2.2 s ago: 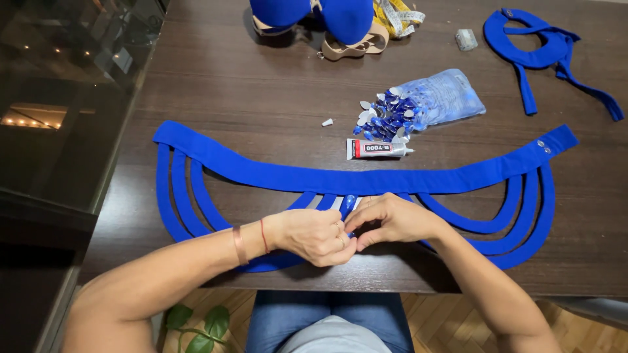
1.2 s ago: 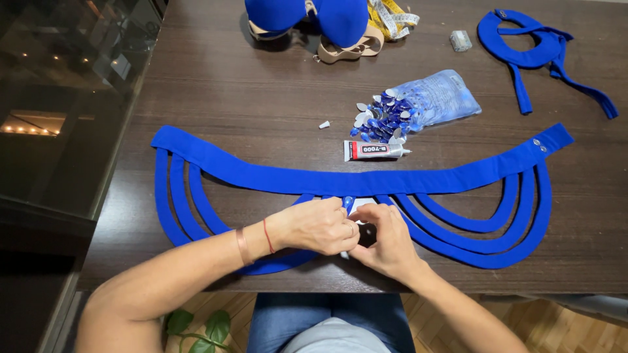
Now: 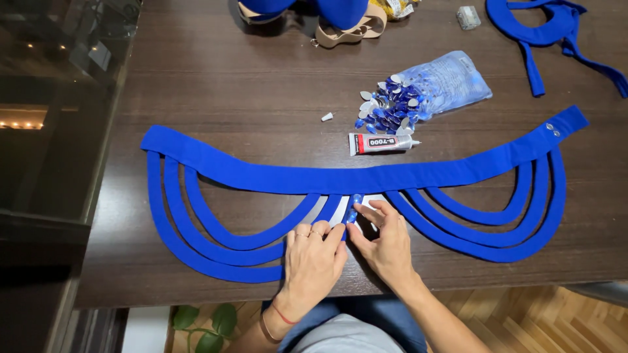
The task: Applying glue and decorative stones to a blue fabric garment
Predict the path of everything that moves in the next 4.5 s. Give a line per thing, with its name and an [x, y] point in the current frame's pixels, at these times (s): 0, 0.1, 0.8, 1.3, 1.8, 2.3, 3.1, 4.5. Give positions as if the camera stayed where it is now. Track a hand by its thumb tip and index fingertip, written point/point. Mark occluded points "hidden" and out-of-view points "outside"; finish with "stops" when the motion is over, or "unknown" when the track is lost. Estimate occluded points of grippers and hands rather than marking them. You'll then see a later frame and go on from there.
left hand: [342, 241]/[339, 234] [342, 242]/[339, 234] [350, 245]/[343, 217] [349, 244]/[345, 216] [344, 242]/[334, 229] [345, 242]/[335, 233] [345, 243]/[334, 238] [359, 247]/[353, 213]
right hand: [350, 228]/[371, 204] [350, 228]/[371, 204] [361, 232]/[358, 219] [359, 234]/[357, 218] [354, 236]/[352, 213] [358, 235]/[356, 209] [354, 237]/[349, 214] [363, 224]/[356, 199]

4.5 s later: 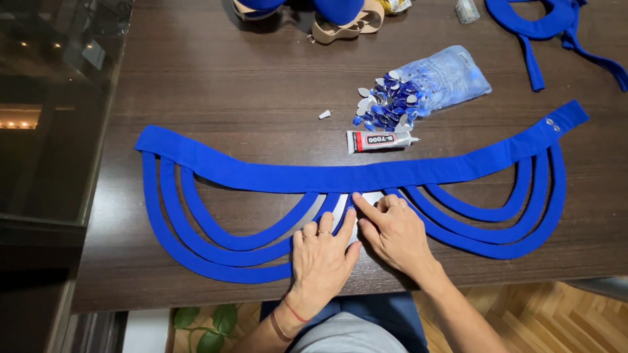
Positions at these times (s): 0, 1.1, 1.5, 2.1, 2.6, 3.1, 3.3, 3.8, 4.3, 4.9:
B-7000 glue tube: [380, 141] [433, 114] [498, 125] [488, 129] [427, 136] [409, 164] [406, 170] [408, 177] [413, 177] [417, 179]
blue teardrop rhinestone: hidden hidden hidden hidden [347, 160] [343, 171] [347, 173] stops
left hand: [359, 244]/[352, 210] [361, 107]/[360, 102] [371, 106]/[368, 107] [359, 84]/[360, 82] [342, 162]/[345, 153] [346, 179]/[324, 145] [347, 183]/[326, 149] stops
right hand: [362, 221]/[355, 196] [437, 120]/[432, 111] [499, 112]/[482, 118] [485, 115]/[470, 125] [426, 126]/[408, 135] [381, 166]/[388, 151] [376, 171]/[385, 157] [374, 174]/[385, 163] [379, 173]/[390, 164] [383, 171]/[396, 165]

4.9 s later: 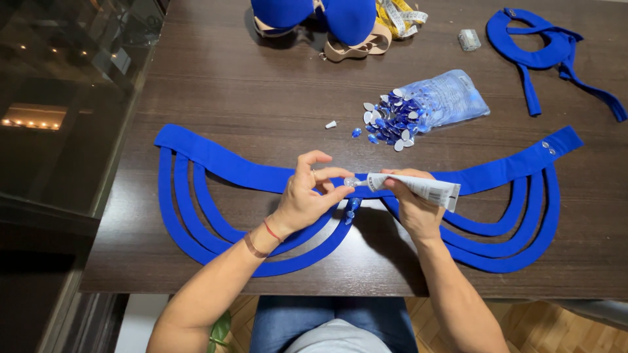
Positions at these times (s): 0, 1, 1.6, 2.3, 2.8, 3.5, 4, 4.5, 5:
B-7000 glue tube: [412, 188] [411, 191] [424, 186] [419, 172] [413, 187] [424, 143] [393, 135] [389, 142] [389, 142]
left hand: [349, 189]/[329, 161] [348, 190]/[329, 165] [347, 188]/[327, 164] [347, 188]/[326, 164] [347, 187]/[326, 164] [346, 189]/[325, 165] [346, 188]/[322, 160] [342, 192]/[339, 178] [347, 193]/[344, 175]
right hand: [381, 180]/[393, 175] [377, 182]/[387, 181] [390, 176]/[401, 175] [394, 167]/[402, 161] [382, 175]/[394, 169] [402, 148]/[413, 128] [391, 137]/[391, 127] [342, 192]/[363, 160] [352, 190]/[360, 165]

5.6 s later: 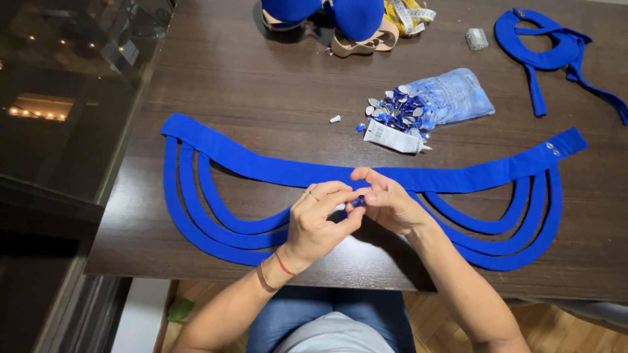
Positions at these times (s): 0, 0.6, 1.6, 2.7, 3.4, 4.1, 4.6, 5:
blue teardrop rhinestone: [358, 201] [345, 222] [346, 222] [348, 217] [346, 219] [345, 219] [344, 220] [349, 221]
left hand: [364, 202]/[357, 196] [343, 225]/[339, 221] [343, 230]/[338, 224] [341, 241]/[343, 232] [349, 247]/[341, 219] [346, 245]/[338, 231] [342, 244]/[333, 226] [339, 243]/[322, 208]
right hand: [366, 197]/[353, 176] [399, 188]/[397, 163] [363, 238]/[346, 226] [371, 228]/[358, 210] [368, 229]/[354, 208] [365, 236]/[349, 223] [363, 237]/[344, 220] [370, 228]/[351, 211]

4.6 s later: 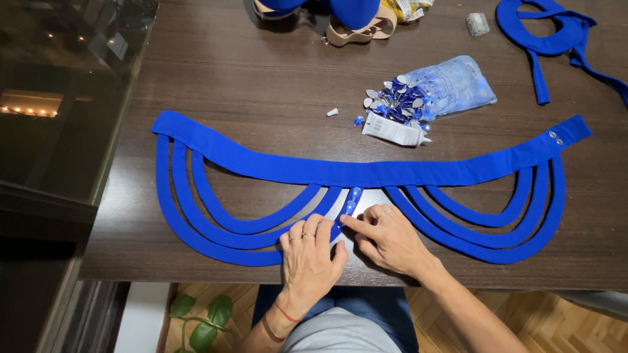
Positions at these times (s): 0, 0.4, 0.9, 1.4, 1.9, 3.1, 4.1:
blue teardrop rhinestone: [341, 221] [364, 213] stops
left hand: [341, 242]/[331, 224] [337, 241]/[319, 206] [338, 241]/[321, 207] [345, 248]/[346, 224] [346, 248]/[346, 223] [341, 251]/[333, 214] [355, 122]/[351, 112]
right hand: [361, 234]/[343, 218] [369, 225]/[349, 208] [364, 218]/[354, 195] [365, 222]/[349, 208] [363, 223]/[347, 209] [408, 219]/[416, 186] [402, 153]/[404, 131]

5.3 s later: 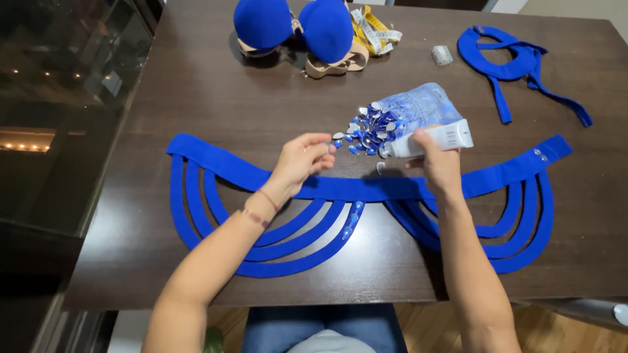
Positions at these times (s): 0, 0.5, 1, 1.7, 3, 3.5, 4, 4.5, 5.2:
B-7000 glue tube: [428, 140] [393, 170] [377, 187] [374, 193] [376, 197] [377, 197] [379, 197] [380, 197] [403, 161]
blue teardrop rhinestone: [332, 146] [328, 179] [331, 192] [335, 194] [336, 193] [335, 192] stops
left hand: [326, 148]/[327, 138] [327, 184]/[328, 167] [332, 202]/[335, 184] [335, 202]/[338, 186] [335, 202]/[339, 186] [335, 201]/[338, 185] [336, 200]/[337, 184] [336, 199]/[337, 183] [335, 195]/[335, 179]
right hand: [413, 130]/[422, 132] [379, 171]/[378, 158] [353, 187]/[359, 173] [343, 191]/[351, 180] [344, 189]/[353, 182] [349, 188]/[356, 183] [350, 186]/[357, 182] [352, 187]/[360, 184] [390, 162]/[403, 155]

